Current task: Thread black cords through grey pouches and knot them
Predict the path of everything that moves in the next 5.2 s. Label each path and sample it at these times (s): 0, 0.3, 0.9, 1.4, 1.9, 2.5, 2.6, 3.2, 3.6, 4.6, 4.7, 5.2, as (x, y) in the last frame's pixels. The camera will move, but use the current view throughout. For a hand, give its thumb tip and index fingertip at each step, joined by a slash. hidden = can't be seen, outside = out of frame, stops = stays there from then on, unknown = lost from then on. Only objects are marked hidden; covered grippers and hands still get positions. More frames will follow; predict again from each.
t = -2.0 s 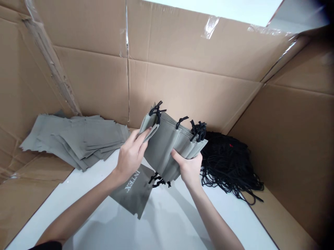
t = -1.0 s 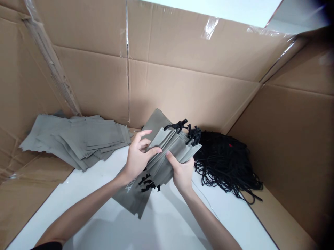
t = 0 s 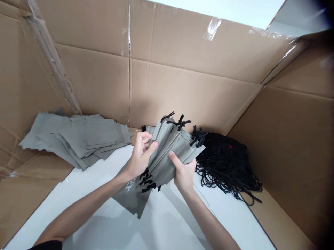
bundle of grey corded pouches: (168, 153) (168, 153) (168, 155) (167, 151) (167, 154) (167, 153) (167, 153) (168, 153) (162, 149) (163, 153) stops
left hand: (156, 142)/(157, 140) (165, 151)/(164, 146) (166, 158)/(164, 149) (153, 148)/(155, 137) (171, 166)/(167, 148) (160, 156)/(169, 148) (168, 164)/(168, 151) (157, 152)/(161, 139) (149, 141)/(157, 133) (174, 174)/(165, 148) (169, 163)/(167, 149) (158, 150)/(167, 148)
right hand: (170, 152)/(177, 145) (169, 152)/(175, 146) (170, 154)/(173, 148) (172, 147)/(175, 143) (184, 148)/(173, 145) (185, 146)/(174, 144) (185, 149)/(172, 147) (174, 148)/(173, 143) (178, 145)/(176, 141) (181, 149)/(168, 142) (179, 150)/(169, 143) (175, 148)/(169, 142)

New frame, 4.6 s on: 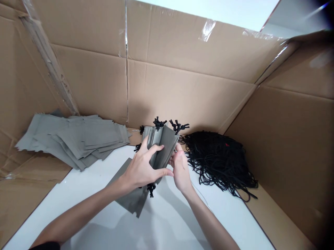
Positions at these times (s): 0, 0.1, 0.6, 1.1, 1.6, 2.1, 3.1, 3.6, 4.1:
bundle of grey corded pouches: (161, 151) (161, 151) (159, 152) (158, 153) (156, 155) (152, 155) (141, 132) (156, 151) (156, 155)
grey INTEX pouch with black cord: hidden hidden hidden hidden (172, 143) (168, 153) (192, 170) (173, 209) (173, 209)
left hand: (171, 172)/(163, 146) (166, 161)/(165, 148) (155, 149)/(164, 147) (158, 149)/(162, 150) (162, 155)/(163, 150) (156, 155)/(158, 148) (118, 128)/(116, 119) (137, 145)/(135, 137) (145, 155)/(148, 141)
right hand: (178, 148)/(166, 141) (176, 148)/(166, 142) (172, 146)/(167, 141) (168, 148)/(166, 144) (167, 148)/(171, 145) (172, 146)/(172, 145) (190, 174)/(191, 168) (189, 163)/(171, 153) (173, 154)/(167, 151)

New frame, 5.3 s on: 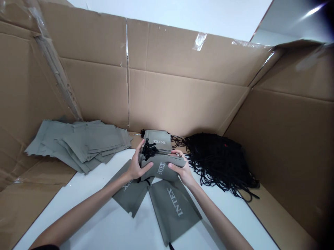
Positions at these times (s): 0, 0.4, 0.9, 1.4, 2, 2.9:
bundle of grey corded pouches: (161, 166) (160, 165) (161, 166) (161, 163) (159, 135) (158, 139)
left hand: (152, 163)/(143, 141) (149, 165)/(144, 145) (153, 166)/(142, 141) (152, 160)/(147, 148) (130, 133)/(133, 125) (152, 154)/(153, 145)
right hand: (169, 165)/(172, 154) (169, 169)/(171, 157) (168, 164)/(171, 150) (167, 168)/(165, 158) (164, 142)/(166, 139) unknown

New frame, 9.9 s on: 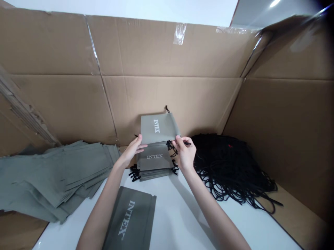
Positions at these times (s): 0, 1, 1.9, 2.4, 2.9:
grey INTEX pouch with black cord: (159, 128) (116, 132) (113, 145) (158, 151) (166, 149)
left hand: (142, 135)/(145, 136) (103, 136)/(104, 134) (106, 142)/(110, 143) (132, 142)/(133, 135) (146, 156)/(147, 153)
right hand: (178, 135)/(182, 141) (147, 147)/(147, 138) (143, 143)/(146, 131) (166, 148)/(167, 142) (172, 146)/(171, 142)

